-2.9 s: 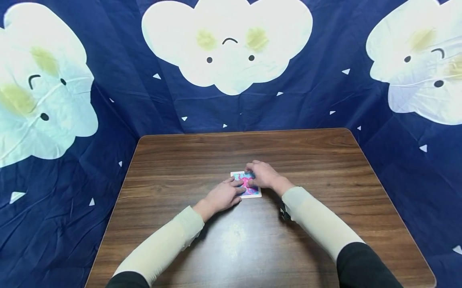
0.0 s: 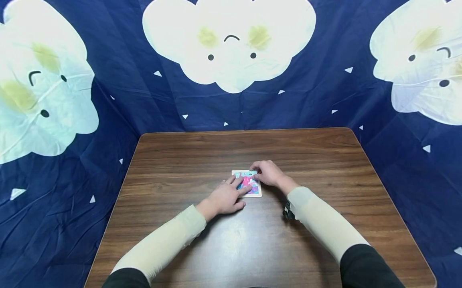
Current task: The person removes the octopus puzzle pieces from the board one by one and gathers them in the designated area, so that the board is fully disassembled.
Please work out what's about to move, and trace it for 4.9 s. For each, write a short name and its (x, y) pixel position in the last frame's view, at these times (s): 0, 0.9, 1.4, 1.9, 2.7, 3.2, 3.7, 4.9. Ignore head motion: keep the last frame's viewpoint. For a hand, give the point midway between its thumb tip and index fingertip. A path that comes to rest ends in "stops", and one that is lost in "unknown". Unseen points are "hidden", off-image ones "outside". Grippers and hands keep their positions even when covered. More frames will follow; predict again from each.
blue and pink corner puzzle piece: (254, 174) (252, 174) (252, 174) (253, 174) (253, 175) (253, 176) (254, 170) (299, 168)
right hand: (245, 174) (247, 173) (247, 174) (247, 173) (248, 175) (248, 174) (248, 167) (295, 166)

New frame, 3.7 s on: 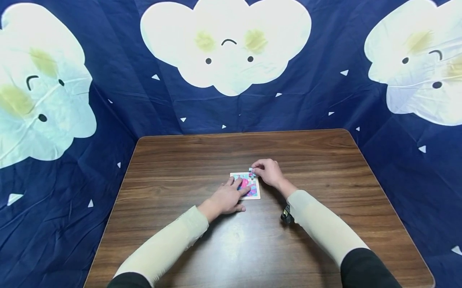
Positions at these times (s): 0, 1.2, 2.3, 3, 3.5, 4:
blue and pink corner puzzle piece: (253, 172) (297, 169) stops
right hand: (246, 169) (293, 167) (295, 167) (271, 163) (245, 176) (241, 177)

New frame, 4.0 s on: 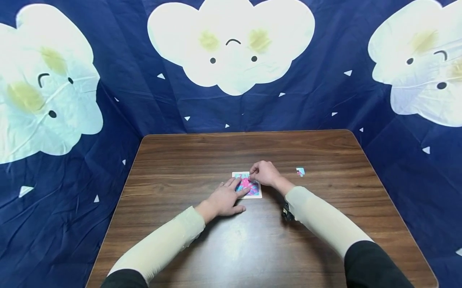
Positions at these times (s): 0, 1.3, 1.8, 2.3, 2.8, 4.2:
blue and pink edge puzzle piece: (246, 177) (245, 176) (246, 176) (246, 175) (245, 175) (266, 170)
right hand: (243, 177) (242, 176) (244, 176) (243, 177) (243, 177) (263, 168)

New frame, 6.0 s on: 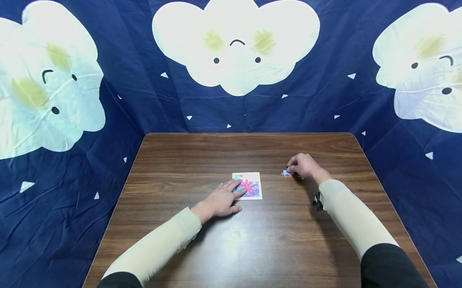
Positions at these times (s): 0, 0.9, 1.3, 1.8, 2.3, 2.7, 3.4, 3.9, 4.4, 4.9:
light blue corner puzzle piece: (238, 178) (238, 178) (238, 178) (238, 178) (239, 179) (238, 178) (239, 175) (249, 171) (270, 169) (273, 171)
right hand: (282, 169) (242, 177) (238, 180) (236, 182) (235, 182) (234, 179) (236, 174) (247, 170) (267, 166) (269, 169)

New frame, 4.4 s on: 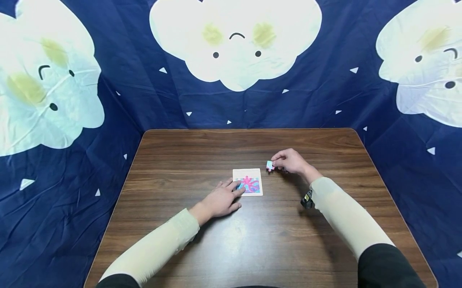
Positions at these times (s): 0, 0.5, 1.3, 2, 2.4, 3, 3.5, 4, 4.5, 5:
right hand: (267, 163) (270, 165) (270, 165) (261, 168) (250, 177) stops

